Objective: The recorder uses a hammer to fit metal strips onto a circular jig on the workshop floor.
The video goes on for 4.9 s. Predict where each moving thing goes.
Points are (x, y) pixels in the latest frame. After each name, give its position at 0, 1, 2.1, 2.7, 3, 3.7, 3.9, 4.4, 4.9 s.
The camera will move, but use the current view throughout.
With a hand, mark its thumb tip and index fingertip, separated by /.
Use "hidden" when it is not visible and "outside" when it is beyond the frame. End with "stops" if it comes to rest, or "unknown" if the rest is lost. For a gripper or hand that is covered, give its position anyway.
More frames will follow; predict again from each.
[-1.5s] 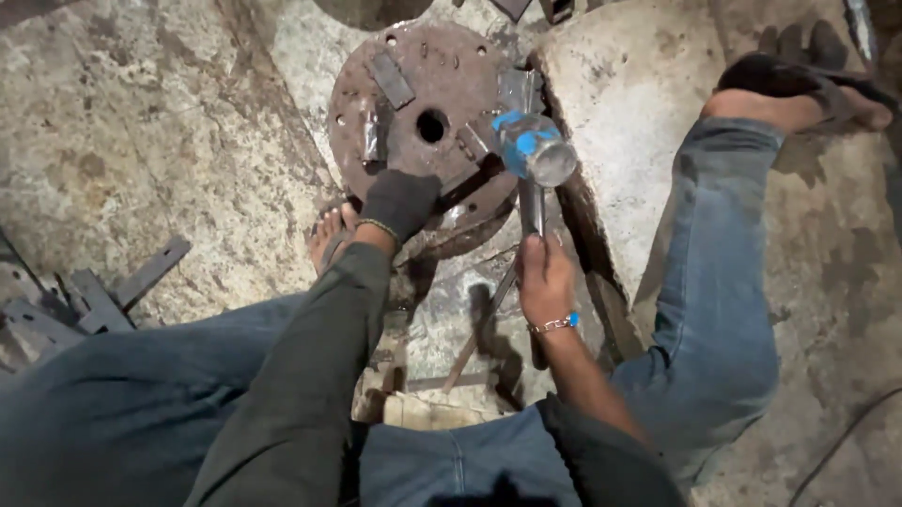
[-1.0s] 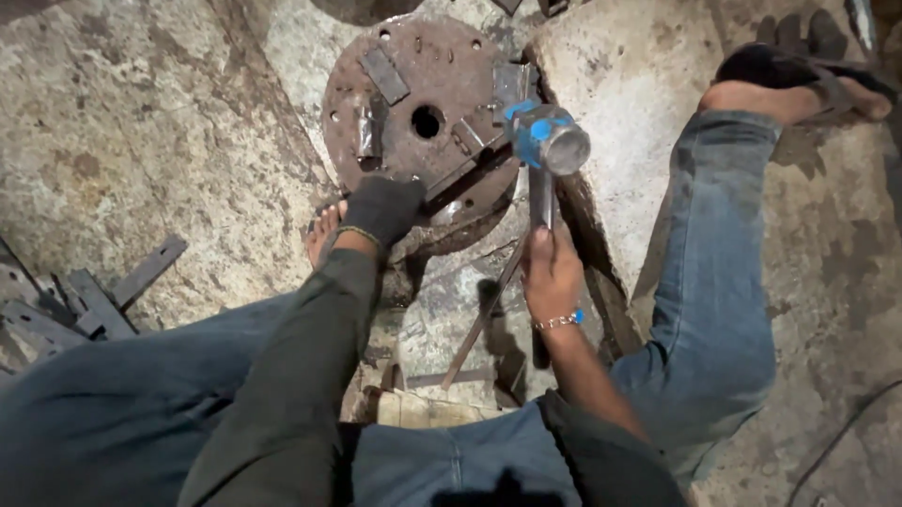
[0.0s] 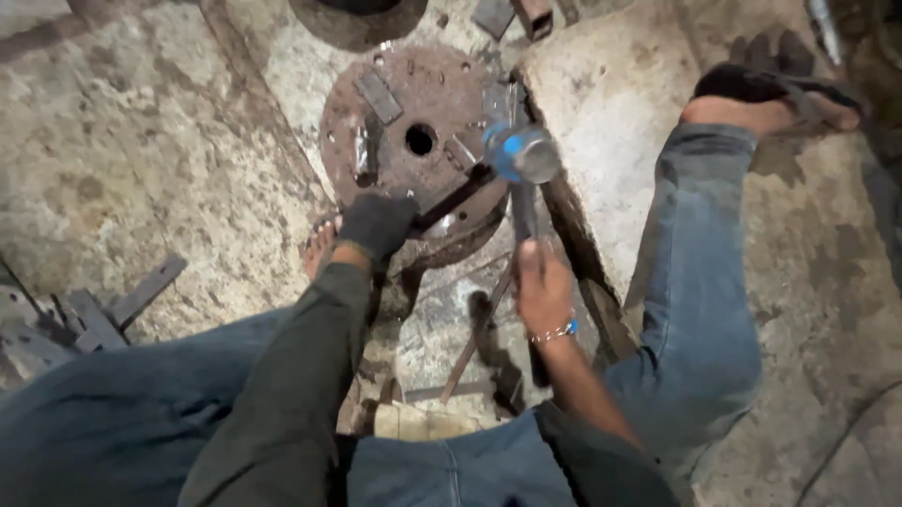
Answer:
blue-headed hammer: (523, 200) (498, 207) (641, 204) (630, 216) stops
flat grey slotted metal strip: (444, 193) (435, 199) (522, 199) (592, 245) (607, 276) (585, 277) (583, 277) (586, 270) (589, 269)
long rusty metal bar: (476, 332) (476, 332) (476, 332) (476, 332) (546, 290) (640, 289) (646, 290) (646, 279) (653, 274)
left hand: (413, 218)/(407, 216) (389, 232)/(389, 222) (512, 242)/(495, 234) (558, 285)/(543, 292) (529, 310)/(509, 297) (584, 238)/(574, 225) (583, 242)/(583, 235) stops
right hand: (529, 242)/(518, 265) (509, 246)/(509, 267) (628, 237)/(643, 233) (615, 231)/(586, 240) (608, 269)/(613, 260) (590, 264)/(600, 252) stops

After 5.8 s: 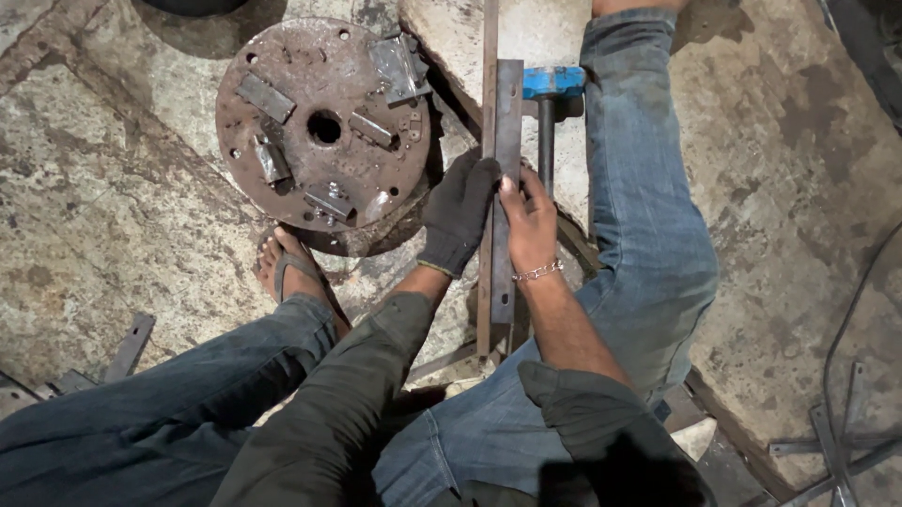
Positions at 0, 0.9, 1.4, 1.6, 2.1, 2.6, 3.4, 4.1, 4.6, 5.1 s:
blue-headed hammer: (545, 130) (545, 130) (545, 130) (545, 130) (545, 130) (545, 130) (545, 130) (527, 126) (497, 155) (364, 176)
flat grey slotted metal strip: (505, 190) (503, 192) (500, 199) (497, 200) (498, 198) (493, 198) (493, 198) (327, 177) stops
long rusty metal bar: (488, 172) (483, 173) (481, 188) (479, 183) (478, 182) (471, 181) (425, 288) (324, 301) stops
left hand: (484, 166)/(482, 152) (478, 165)/(479, 153) (475, 173)/(478, 163) (474, 167)/(479, 160) (472, 167)/(476, 159) (469, 169)/(470, 159) (459, 222)/(441, 225) (295, 211)/(293, 206) (326, 212)/(309, 201) (318, 199)/(311, 197)
right hand: (504, 183)/(503, 168) (500, 183)/(498, 170) (496, 185)/(496, 173) (495, 186)/(496, 174) (491, 187)/(493, 173) (485, 189)/(487, 176) (484, 195)/(504, 191) (511, 169)/(546, 157) (480, 180)/(494, 195) (375, 207)/(396, 213)

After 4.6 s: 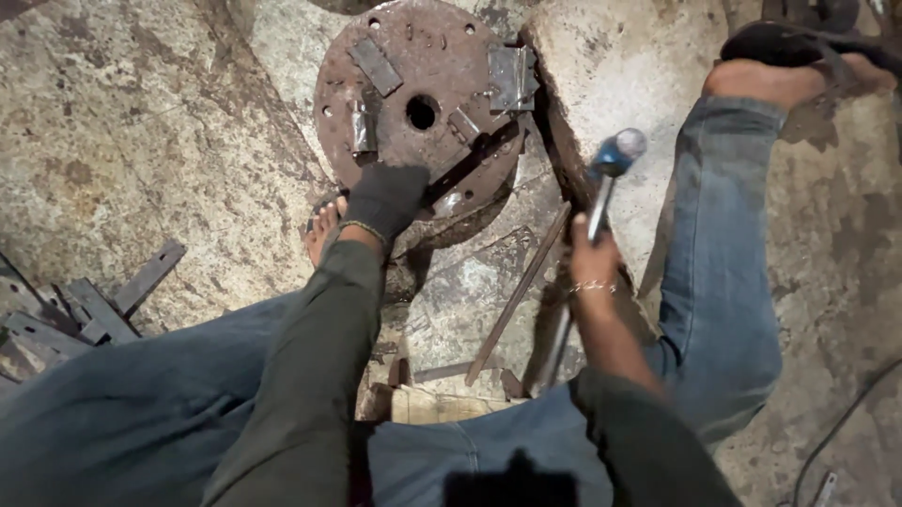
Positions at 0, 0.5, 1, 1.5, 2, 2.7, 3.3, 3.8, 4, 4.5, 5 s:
blue-headed hammer: (603, 200) (485, 185) (502, 180) (524, 188) (546, 181) (535, 171) (514, 180) (538, 186) (527, 183) (514, 180) (490, 201)
flat grey slotted metal strip: (448, 165) (441, 169) (445, 168) (449, 160) (459, 149) (446, 175) (455, 161) (464, 157) (452, 164) (445, 168) (444, 157)
left hand: (429, 205)/(416, 188) (424, 189)/(417, 184) (406, 192)/(408, 189) (431, 186)/(422, 180) (436, 166)/(432, 166) (405, 199)/(406, 197) (435, 184)/(428, 179) (441, 173)/(436, 173) (426, 183)/(421, 182) (406, 188)/(404, 186) (415, 190)/(404, 186)
right hand: (579, 219)/(584, 236) (492, 220)/(500, 228) (502, 221)/(508, 235) (516, 230)/(518, 235) (533, 225)/(521, 232) (529, 209)/(520, 225) (526, 212)/(523, 227) (534, 223)/(523, 236) (529, 219)/(523, 241) (519, 212)/(518, 224) (503, 227)/(507, 236)

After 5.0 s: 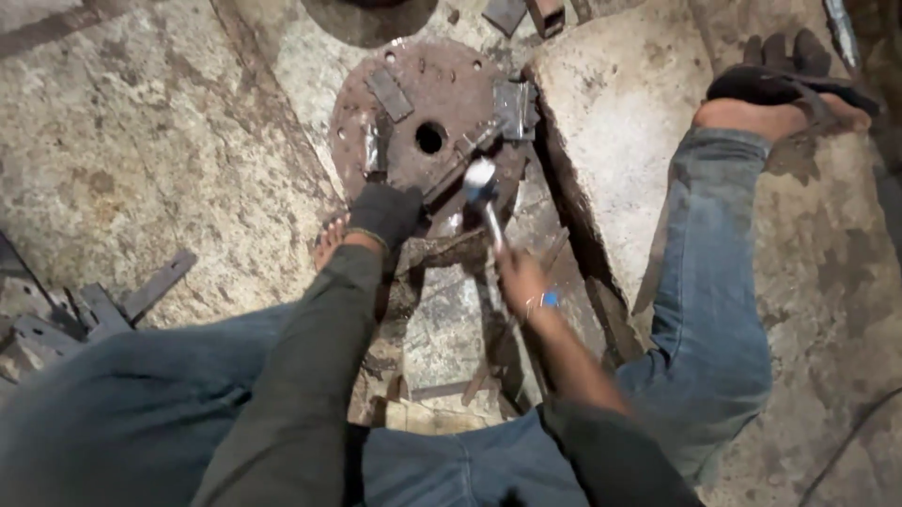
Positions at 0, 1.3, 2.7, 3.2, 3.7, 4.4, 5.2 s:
blue-headed hammer: (490, 218) (523, 199) (633, 205) (663, 218) stops
flat grey slotted metal strip: (447, 179) (447, 187) (470, 178) (576, 243) (629, 268) (612, 282) (593, 269)
long rusty metal bar: (493, 352) (493, 352) (493, 352) (493, 352) (583, 296) (571, 308) (637, 276)
left hand: (418, 209)/(408, 205) (421, 204)/(412, 201) (460, 221)/(443, 221) (574, 271)/(561, 277) (562, 325)/(535, 306) (554, 302)/(537, 289) (586, 244)/(591, 237)
right hand: (501, 245)/(506, 255) (522, 240)/(516, 255) (603, 231)/(621, 237) (595, 227)/(572, 227) (627, 271)/(623, 258) (616, 274)/(623, 263) (595, 260)/(601, 248)

